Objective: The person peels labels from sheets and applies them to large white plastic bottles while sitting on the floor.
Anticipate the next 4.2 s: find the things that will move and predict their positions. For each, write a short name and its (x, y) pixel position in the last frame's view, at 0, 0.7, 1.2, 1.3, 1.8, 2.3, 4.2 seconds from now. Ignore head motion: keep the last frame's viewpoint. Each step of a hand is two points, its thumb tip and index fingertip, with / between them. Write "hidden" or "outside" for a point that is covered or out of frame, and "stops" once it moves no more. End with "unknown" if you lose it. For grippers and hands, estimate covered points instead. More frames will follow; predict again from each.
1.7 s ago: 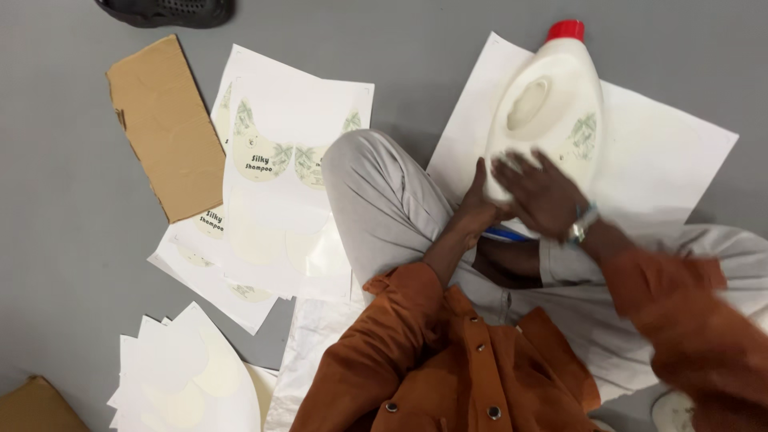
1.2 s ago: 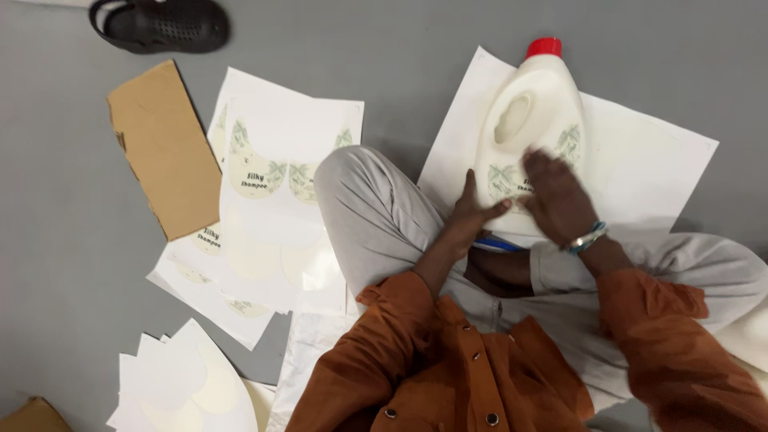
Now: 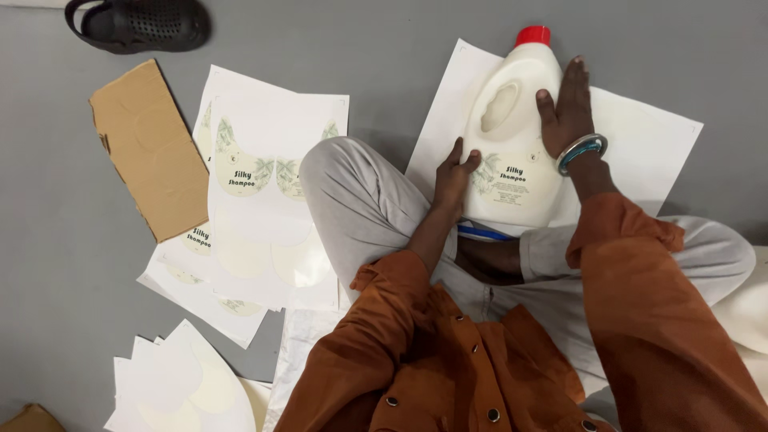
white plastic bottle with red cap: (514, 138) (524, 142) (534, 127) (536, 124) (693, 92) outside hidden
left hand: (481, 151)/(463, 141) (481, 151)/(468, 145) (481, 164)/(476, 147) (482, 161)/(478, 147) (494, 162)/(499, 146) (472, 148)/(446, 130) (503, 181)/(477, 131)
right hand: (540, 99)/(573, 69) (516, 157)/(549, 124) (484, 112)/(515, 88) (463, 113)/(507, 85) (764, 104)/outside outside unknown

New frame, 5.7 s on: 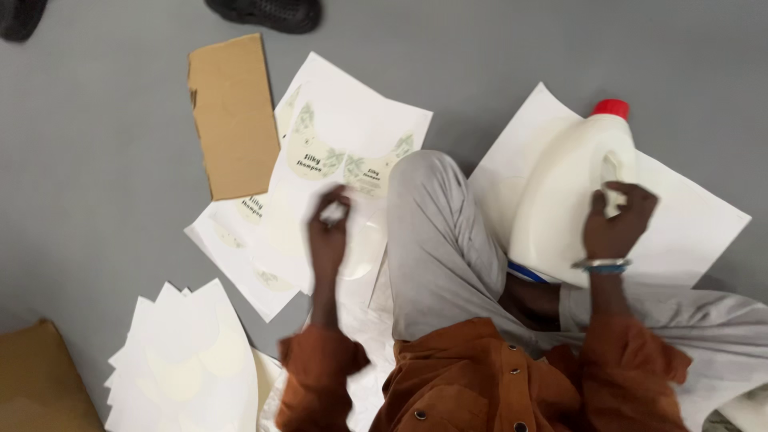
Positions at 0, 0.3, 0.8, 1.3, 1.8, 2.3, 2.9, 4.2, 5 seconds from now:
label backing sheet: (336, 192) (347, 197) (367, 189) (354, 158) (349, 159) (358, 163) (306, 160) (342, 209) (342, 209)
Silky Shampoo front label: (311, 157) (311, 157) (347, 153) (344, 120) (307, 128) (349, 123) (341, 102) (610, 239) (605, 251)
Silky Shampoo back label with small print: (370, 175) (370, 175) (391, 158) hidden hidden hidden (363, 169) (371, 205) (371, 205)
left hand: (361, 209)/(352, 191) (310, 186)/(272, 172) (331, 174)/(308, 163) (330, 186)/(327, 169) (341, 181)/(337, 164) (334, 184)/(334, 155) (232, 210)/(245, 150) (583, 266)/(568, 240) (583, 242)/(580, 230)
right hand: (598, 198)/(610, 188) (485, 202)/(485, 195) (412, 209)/(407, 204) (328, 191)/(340, 162) (356, 179)/(361, 168) (350, 167)/(356, 159) (372, 80)/(386, 73) (582, 312)/(584, 307) (644, 271)/(654, 266)

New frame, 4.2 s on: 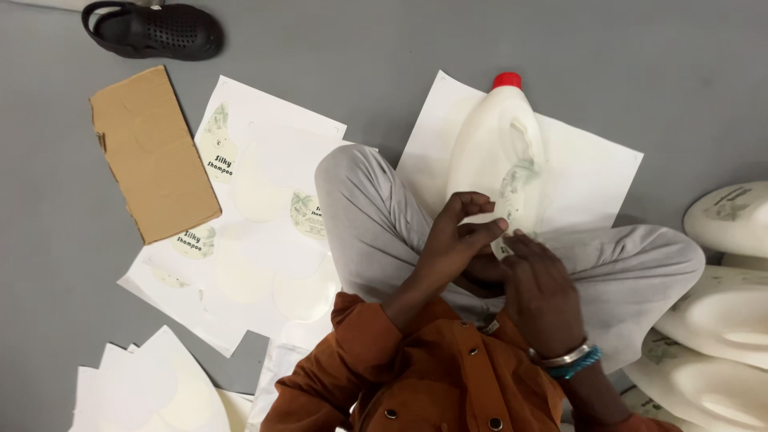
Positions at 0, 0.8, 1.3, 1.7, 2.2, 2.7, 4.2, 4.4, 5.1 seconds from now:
Silky Shampoo front label: (516, 192) (527, 206) (530, 202) (524, 201) stops
left hand: (501, 222)/(488, 202) (507, 202)/(502, 191) (506, 217)/(501, 171) (501, 217)/(495, 171) (500, 218)/(494, 171) (500, 220)/(493, 174) (498, 211)/(497, 170) stops
right hand: (511, 265)/(512, 260) (566, 217)/(575, 210) (567, 200)/(577, 200) (562, 193)/(561, 197) (559, 194)/(558, 201) (556, 194)/(557, 201) (566, 195)/(565, 200) (561, 195)/(561, 199) (559, 194)/(559, 200)

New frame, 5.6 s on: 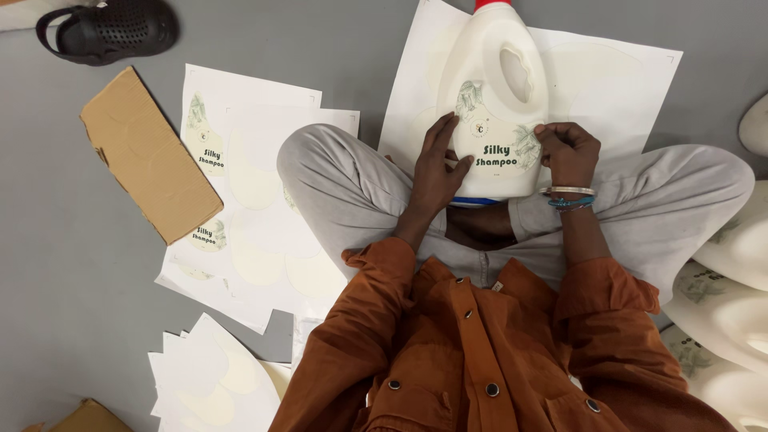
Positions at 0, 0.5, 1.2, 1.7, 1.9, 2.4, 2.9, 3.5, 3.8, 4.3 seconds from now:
left hand: (473, 159)/(458, 114) (477, 158)/(431, 124) (491, 160)/(435, 134) (487, 170)/(430, 130) (497, 161)/(435, 130) (486, 166)/(434, 140) (497, 164)/(426, 129) (497, 179)/(426, 132) (485, 149)/(425, 130) (476, 174)/(433, 123)
right hand: (540, 125)/(544, 132) (538, 123)/(550, 132) (539, 126)/(552, 125) (519, 158)/(540, 115) (538, 118)/(550, 117) (498, 166)/(530, 122) (502, 180)/(534, 111) (506, 178)/(529, 105) (500, 153)/(533, 114) (496, 182)/(507, 137)

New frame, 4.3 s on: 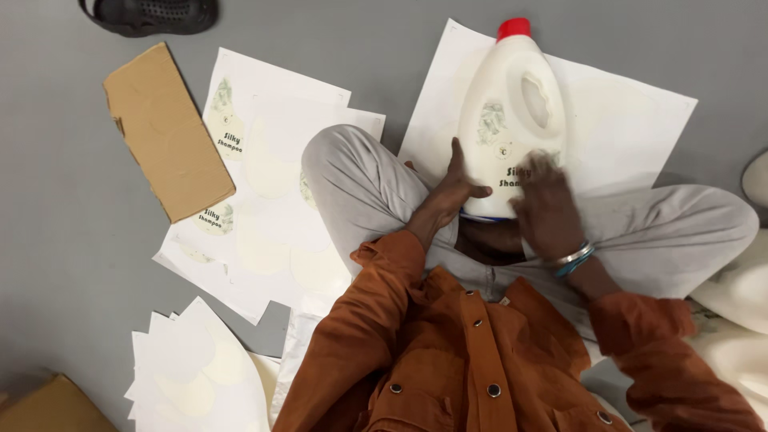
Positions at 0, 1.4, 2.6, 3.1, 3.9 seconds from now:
white plastic bottle with red cap: (512, 124) (497, 113) (505, 124) (509, 122) (512, 123)
Silky Shampoo front label: (514, 167) (503, 154) (507, 164) (514, 159) (523, 161)
left hand: (492, 196)/(452, 142) (476, 196)/(446, 137) (489, 164)/(451, 131) (476, 159)/(455, 132) (476, 159)/(454, 136)
right hand: (511, 206)/(526, 164) (484, 203)/(468, 178) (511, 149)/(551, 115) (476, 179)/(482, 143) (565, 123)/(567, 118)

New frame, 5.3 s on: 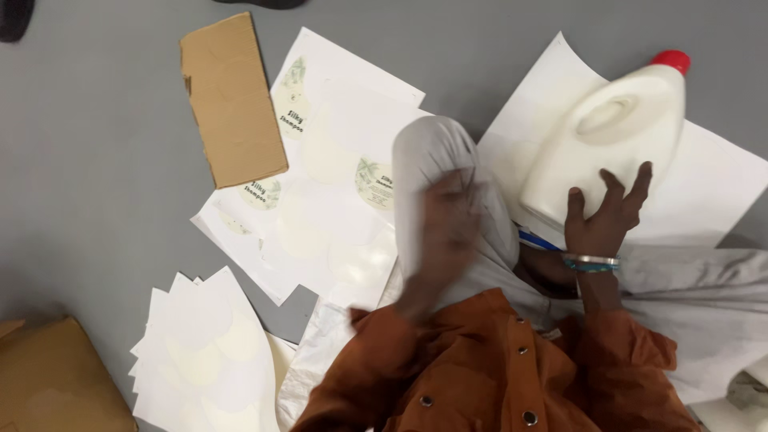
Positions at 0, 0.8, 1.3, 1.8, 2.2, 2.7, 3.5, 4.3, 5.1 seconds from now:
white plastic bottle with red cap: (606, 150) (563, 179) stops
label backing sheet: (336, 192) (311, 216) (320, 163) (315, 174) (311, 172) (282, 177) (170, 357) (210, 336) (210, 336)
Silky Shampoo back label with small print: (377, 186) (341, 204) (336, 190) (341, 188) (344, 185) (351, 180) (497, 55) (542, 242) (599, 239)
left hand: (475, 215)/(474, 189) (314, 277)/(323, 272) (340, 237)/(350, 225) (345, 227)/(349, 221) (343, 229)/(347, 222) (296, 270)/(298, 261) (199, 364)/(204, 368) (540, 240)/(548, 229) (568, 236)/(559, 215)
right hand: (573, 187)/(608, 173) (362, 231)/(350, 214) (344, 237)/(342, 217) (351, 226)/(351, 217) (354, 214)/(356, 210) (373, 161)/(371, 165) (522, 87)/(515, 103) (550, 286)/(550, 275) (685, 220)/(688, 222)

